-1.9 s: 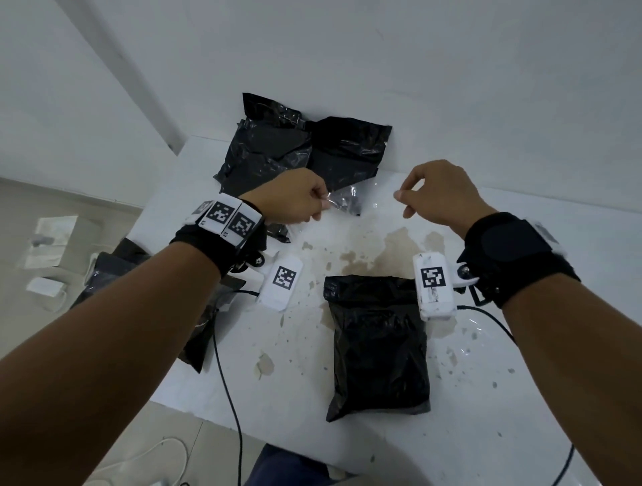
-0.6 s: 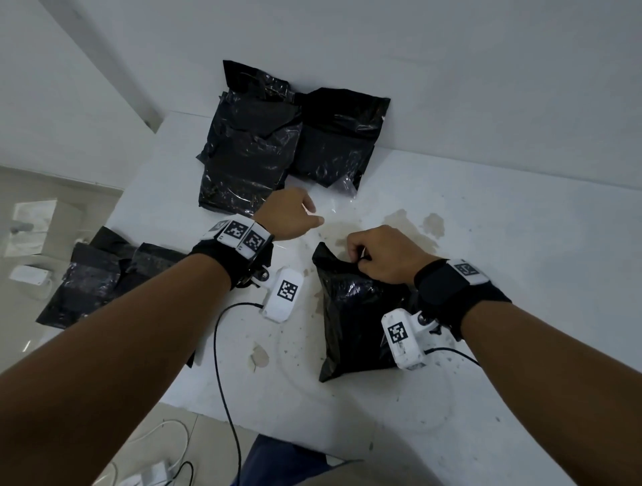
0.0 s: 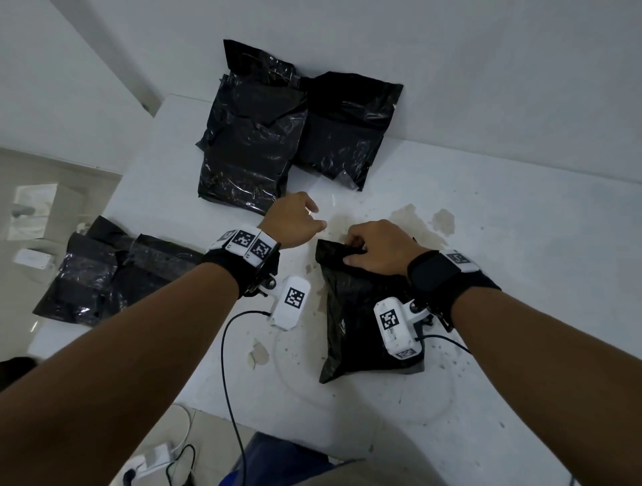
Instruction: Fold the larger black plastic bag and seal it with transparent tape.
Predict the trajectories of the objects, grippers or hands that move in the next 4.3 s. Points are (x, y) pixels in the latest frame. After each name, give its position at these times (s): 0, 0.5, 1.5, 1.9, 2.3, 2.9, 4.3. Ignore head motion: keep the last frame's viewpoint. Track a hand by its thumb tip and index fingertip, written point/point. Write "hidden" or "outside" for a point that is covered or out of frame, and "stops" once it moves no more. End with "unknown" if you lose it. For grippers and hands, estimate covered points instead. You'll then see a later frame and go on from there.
strip of transparent tape: (331, 195) (335, 209) (339, 185) (345, 187) (342, 187) (349, 193) (413, 170)
left hand: (326, 221)/(315, 211) (334, 243)/(328, 216) (332, 224)/(335, 183) (323, 231)/(336, 188) (324, 236)/(334, 190) (331, 209)/(338, 190) (390, 189)/(393, 169)
right hand: (346, 259)/(348, 251) (354, 252)/(344, 253) (353, 255)/(337, 248) (350, 252)/(339, 248) (348, 249)/(343, 244) (395, 181)/(396, 195) (440, 142)/(441, 151)

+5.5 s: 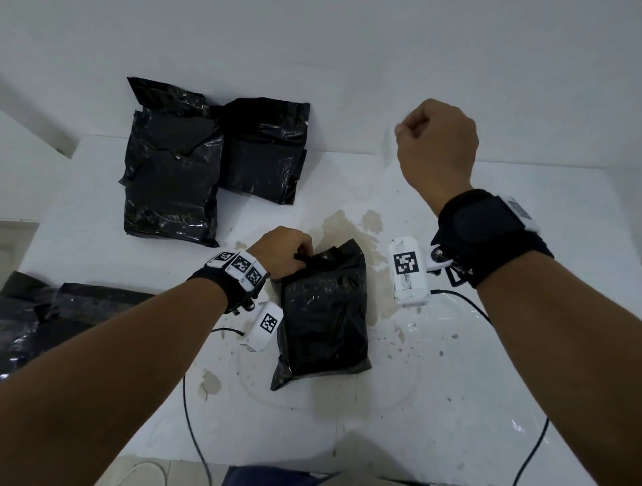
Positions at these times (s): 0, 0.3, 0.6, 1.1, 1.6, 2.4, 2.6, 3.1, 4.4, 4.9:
black plastic bag package: (323, 315) (323, 313) (323, 313) (323, 317) (323, 326) (329, 313) (330, 298) (316, 273) (321, 260) (315, 252)
strip of transparent tape: (387, 150) (375, 151) (381, 144) (376, 148) (378, 153) (378, 165) (354, 173) (322, 184) (350, 188) (349, 185)
left hand: (303, 263)/(308, 257) (320, 263)/(320, 236) (324, 257)/(322, 249) (316, 264)/(321, 259) (329, 270)/(329, 263) (323, 253)/(326, 257) (323, 239)/(324, 242) (312, 217)/(312, 217) (247, 236)/(248, 232) (226, 229)/(239, 228)
right hand: (406, 123)/(406, 129) (393, 122)/(393, 128) (404, 114)/(404, 120) (394, 119)/(395, 125) (397, 126)/(396, 132) (384, 143)/(390, 141) (346, 184)/(365, 151) (336, 217)/(321, 163) (345, 216)/(356, 163) (343, 210)/(357, 156)

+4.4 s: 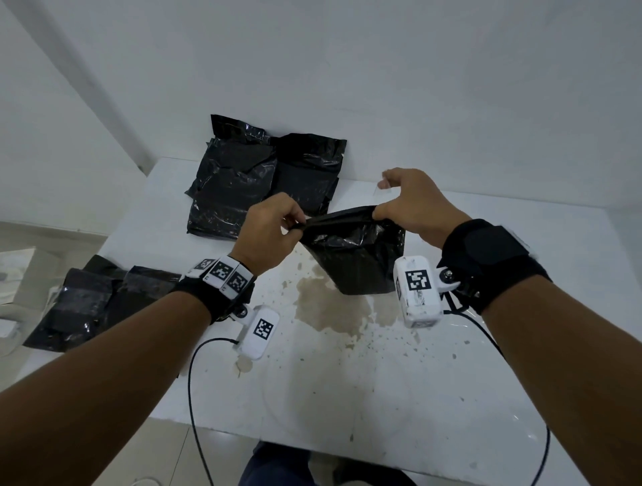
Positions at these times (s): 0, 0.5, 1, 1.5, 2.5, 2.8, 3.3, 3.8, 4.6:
black plastic bag package: (354, 248) (350, 241) (353, 236) (353, 231) (327, 256) (316, 259) (301, 269) (314, 291) (324, 290)
strip of transparent tape: (380, 194) (379, 192) (381, 190) (386, 180) (375, 181) (378, 180) (375, 169) (335, 164) (244, 171)
left hand: (297, 227)/(299, 222) (284, 217)/(293, 217) (310, 207)/(299, 212) (311, 198)/(312, 199) (284, 202)/(283, 206) (276, 204)/(275, 207) (272, 217)/(269, 220) (279, 244)/(277, 246) (297, 253)/(302, 254)
right hand: (376, 214)/(385, 178) (374, 210)/(386, 172) (377, 207)/(390, 171) (381, 197)/(398, 160) (374, 200)/(388, 163) (364, 180)/(388, 157) (390, 143)/(394, 140) (335, 133)/(338, 133) (257, 119)/(255, 118)

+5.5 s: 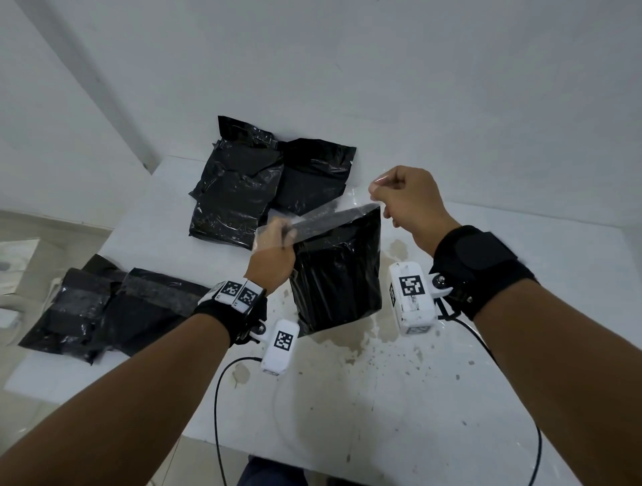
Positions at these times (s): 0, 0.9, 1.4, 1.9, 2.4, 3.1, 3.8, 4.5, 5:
black plastic bag package: (336, 271) (336, 263) (341, 262) (344, 261) (346, 264) (343, 277) (329, 287) (337, 294) (342, 301)
strip of transparent tape: (316, 217) (320, 224) (322, 224) (324, 224) (326, 228) (325, 239) (315, 245) (322, 250) (314, 256)
left hand: (291, 230)/(291, 236) (295, 227)/(293, 224) (299, 226)/(302, 225) (300, 219)/(302, 221) (300, 222)/(304, 225) (315, 223)/(312, 228) (309, 237)/(318, 237) (320, 241)/(320, 245) unknown
right hand: (375, 188)/(375, 188) (366, 208)/(382, 204) (371, 204)/(389, 200) (375, 205)/(393, 201) (375, 212)/(398, 205) (334, 223)/(340, 214) (331, 240)/(340, 232) (331, 247)/(339, 243) (287, 238)/(307, 240)

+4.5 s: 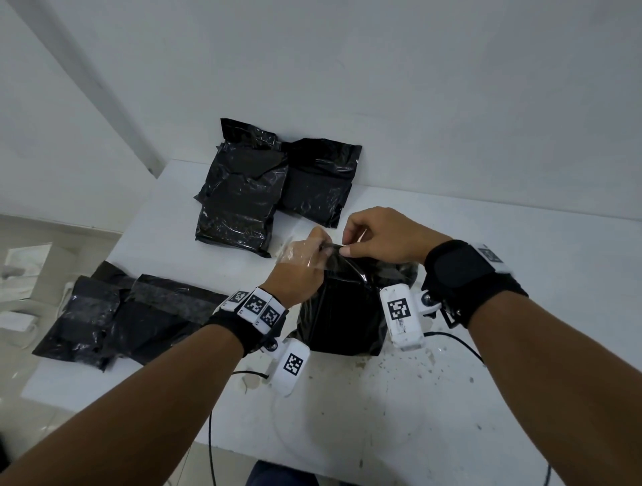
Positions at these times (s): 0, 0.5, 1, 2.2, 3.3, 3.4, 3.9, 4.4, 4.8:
black plastic bag package: (346, 301) (351, 307) (355, 313) (345, 322) (337, 336) stops
strip of transparent tape: (329, 253) (321, 260) (322, 252) (319, 255) (313, 278) (311, 276) stops
right hand: (339, 251)/(347, 246) (293, 242)/(314, 244) (301, 226)/(300, 227) (293, 213)/(289, 207) (300, 247)/(295, 239) (299, 244)/(293, 236) (304, 248)/(299, 240) stops

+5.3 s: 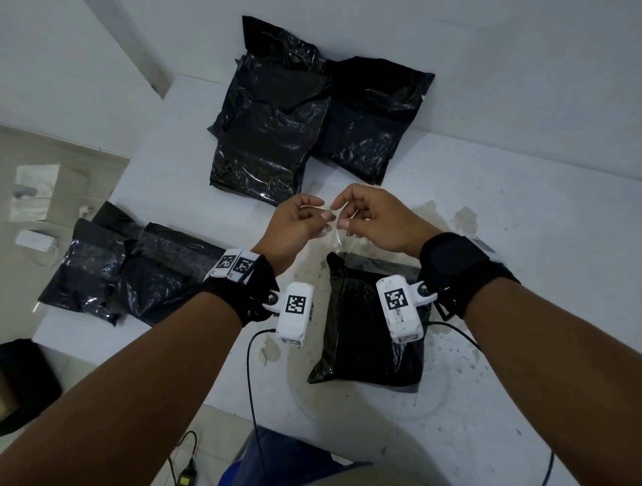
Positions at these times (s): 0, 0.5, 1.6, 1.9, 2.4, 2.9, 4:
strip of transparent tape: (343, 248) (342, 242) (322, 239) (322, 239) (320, 238) (314, 245) (314, 256)
left hand: (327, 214)/(323, 205) (321, 213)/(320, 199) (294, 213)/(292, 198) (294, 213)/(290, 198) (296, 209)/(294, 196) (290, 217)/(288, 205) (291, 238)/(278, 221)
right hand: (339, 223)/(333, 210) (343, 228)/(344, 214) (328, 293)/(342, 261) (328, 296)/(346, 273) (366, 215)/(371, 222) (338, 250)/(333, 255) (334, 255)/(336, 257)

